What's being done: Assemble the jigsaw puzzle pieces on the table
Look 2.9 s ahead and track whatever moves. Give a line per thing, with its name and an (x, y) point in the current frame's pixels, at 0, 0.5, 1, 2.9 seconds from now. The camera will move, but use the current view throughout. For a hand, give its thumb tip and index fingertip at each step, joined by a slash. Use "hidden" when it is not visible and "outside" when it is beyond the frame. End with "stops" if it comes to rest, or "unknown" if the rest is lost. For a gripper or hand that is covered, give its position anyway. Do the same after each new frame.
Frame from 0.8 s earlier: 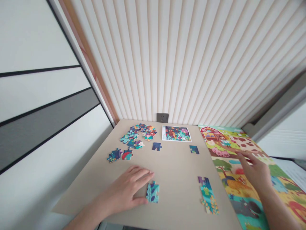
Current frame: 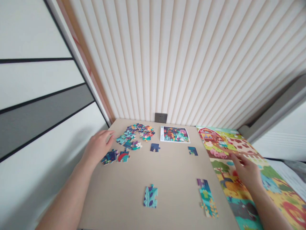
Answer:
navy puzzle piece with green plants: (110, 156) (110, 156) (112, 155) (143, 161)
left hand: (114, 136)/(115, 133) (109, 142)/(108, 144) (118, 153)/(109, 155) (145, 168)/(148, 154)

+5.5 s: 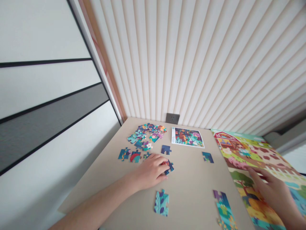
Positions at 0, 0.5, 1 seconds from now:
left hand: (167, 178)/(170, 171) (162, 174)/(173, 168) (163, 176)/(169, 163)

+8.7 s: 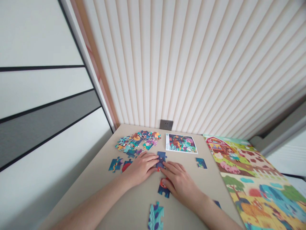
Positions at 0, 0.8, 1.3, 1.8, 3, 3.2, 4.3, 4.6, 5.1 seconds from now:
dark blue puzzle piece with orange animal: (164, 188) (164, 188) (164, 188) (164, 188) (160, 180) (158, 180) (160, 177) stops
left hand: (157, 169)/(162, 163) (157, 171)/(161, 162) (157, 172)/(162, 162) (157, 172)/(162, 162) (156, 170)/(162, 161) (155, 169)/(161, 161) (157, 171)/(161, 160) (157, 171)/(162, 160) (146, 227)/(139, 204)
right hand: (165, 180)/(160, 170) (164, 182)/(161, 172) (163, 180)/(159, 168) (161, 181)/(158, 168) (164, 191)/(158, 180) (163, 188)/(158, 180) (174, 180)/(169, 175) (173, 179)/(170, 172) (171, 181)/(167, 172)

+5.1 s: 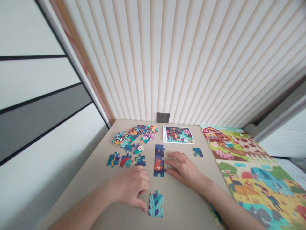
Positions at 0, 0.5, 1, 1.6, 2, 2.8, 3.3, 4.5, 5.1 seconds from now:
red and teal puzzle piece: (126, 161) (126, 161) (126, 161) (126, 161) (125, 161) (131, 163) (158, 187) stops
left hand: (147, 214)/(139, 195) (155, 219)/(148, 197) (158, 216)/(150, 196) (136, 166)/(130, 164) (124, 167)/(126, 158) (131, 169)/(134, 160) (157, 200)/(158, 181) (155, 197)/(160, 172) (154, 196)/(159, 181)
right hand: (169, 171)/(165, 163) (166, 174)/(162, 166) (166, 174)/(162, 165) (166, 174)/(163, 166) (166, 174)/(162, 166) (166, 174)/(162, 166) (166, 174)/(162, 165) (164, 192)/(159, 185) (165, 204)/(163, 194)

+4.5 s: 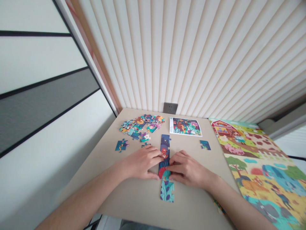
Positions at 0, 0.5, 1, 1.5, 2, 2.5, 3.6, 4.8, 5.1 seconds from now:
light teal leaf-pattern puzzle piece: (167, 191) (166, 191) (168, 197) (166, 194) (164, 190) stops
left hand: (160, 182)/(166, 161) (160, 181)/(164, 169) (160, 181)/(164, 169) (155, 155)/(160, 154) (156, 157)/(162, 153) (156, 158)/(162, 153) (161, 177)/(166, 148) (151, 149)/(155, 136) (141, 143)/(144, 131)
right hand: (170, 179)/(165, 172) (170, 190)/(168, 181) (159, 223)/(160, 209) unknown

